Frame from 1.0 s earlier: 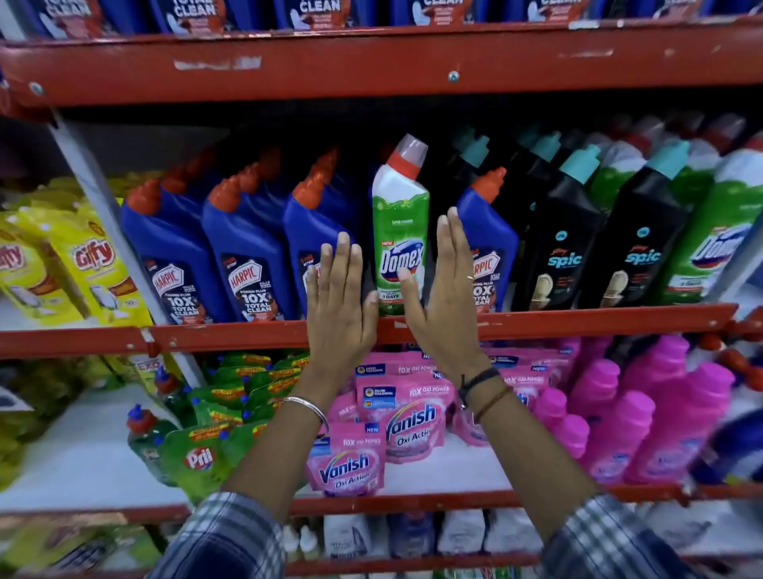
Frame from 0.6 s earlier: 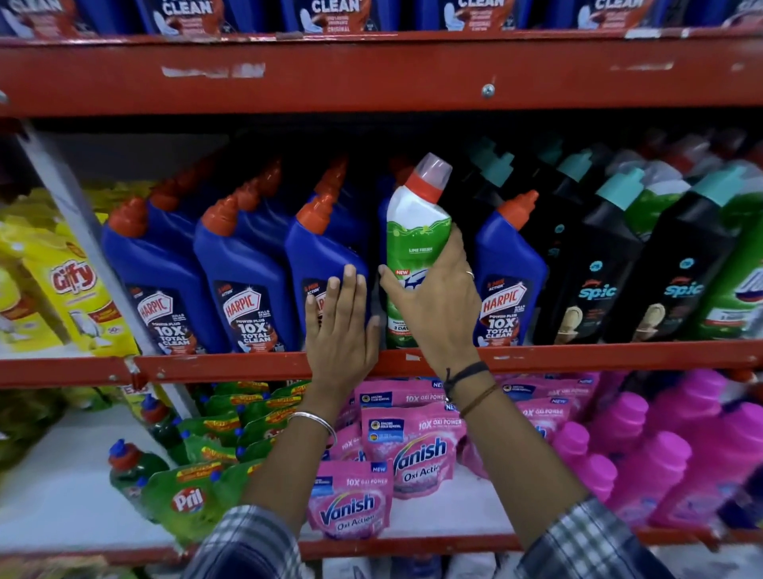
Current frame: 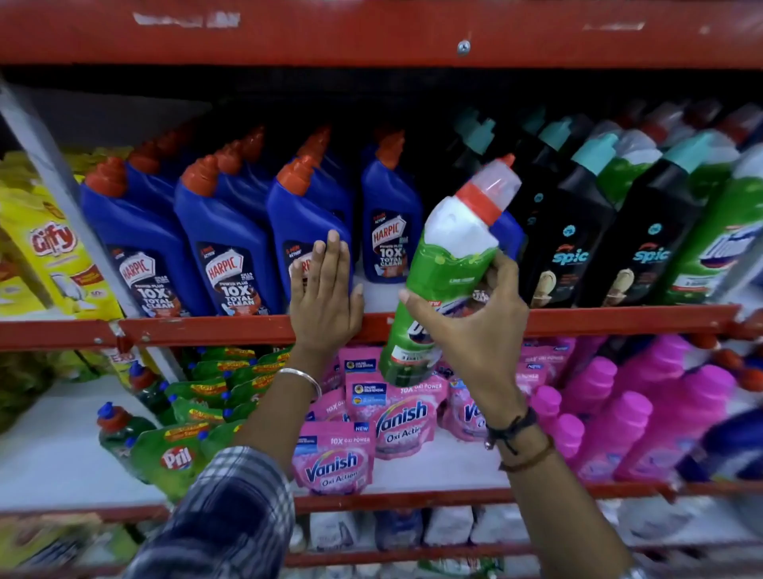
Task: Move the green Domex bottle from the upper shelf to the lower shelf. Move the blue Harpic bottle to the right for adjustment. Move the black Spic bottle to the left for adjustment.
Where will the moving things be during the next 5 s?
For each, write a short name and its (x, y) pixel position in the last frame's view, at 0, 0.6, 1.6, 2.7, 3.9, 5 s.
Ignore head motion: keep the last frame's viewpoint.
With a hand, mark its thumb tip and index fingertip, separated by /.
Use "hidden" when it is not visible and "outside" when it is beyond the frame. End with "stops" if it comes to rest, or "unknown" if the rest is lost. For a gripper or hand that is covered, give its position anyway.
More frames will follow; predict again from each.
green Domex bottle: (446, 275) (463, 412) (459, 429) stops
blue Harpic bottle: (505, 241) (505, 241) (505, 241) (398, 233) (401, 244) (401, 244)
black Spic bottle with teal cap: (647, 233) (647, 233) (647, 233) (647, 233) (652, 223) (560, 203)
right hand: (404, 289)/(474, 249) (434, 421)/(479, 392) (462, 296)/(520, 279) (363, 264)/(445, 243) (609, 239)/(705, 236) (503, 225)/(591, 204)

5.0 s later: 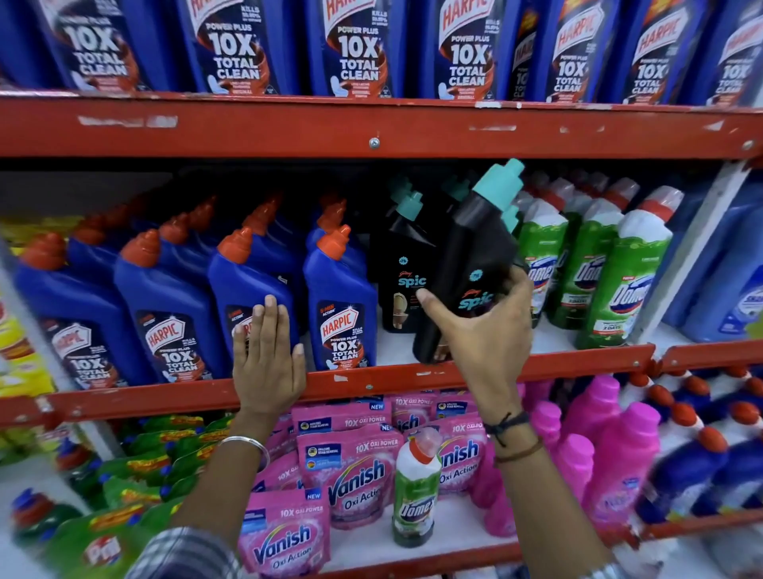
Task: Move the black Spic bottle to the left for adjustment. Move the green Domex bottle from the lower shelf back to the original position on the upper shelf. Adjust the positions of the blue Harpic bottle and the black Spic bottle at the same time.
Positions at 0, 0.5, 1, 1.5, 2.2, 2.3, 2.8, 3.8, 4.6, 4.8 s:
green Domex bottle: (416, 489) (416, 489) (416, 489) (416, 489) (429, 472) (442, 458) (572, 324) (567, 273) stops
black Spic bottle with teal cap: (472, 267) (419, 288) stops
left hand: (295, 340)/(274, 300) (295, 340)/(276, 302) (295, 342)/(277, 304) (294, 337)/(273, 303) (293, 335)/(268, 303) (293, 337)/(270, 302) (295, 338)/(272, 302) (296, 340)/(274, 302) (344, 247)/(336, 227) (343, 243)/(339, 227)
right hand: (425, 288)/(501, 266) (382, 304)/(456, 282) (386, 313)/(454, 295) (392, 485)/(452, 461) (405, 500)/(440, 477) (417, 487)/(455, 462) (528, 349)/(587, 338) (535, 290)/(585, 287) (410, 227)/(419, 220) (410, 223)/(416, 225)

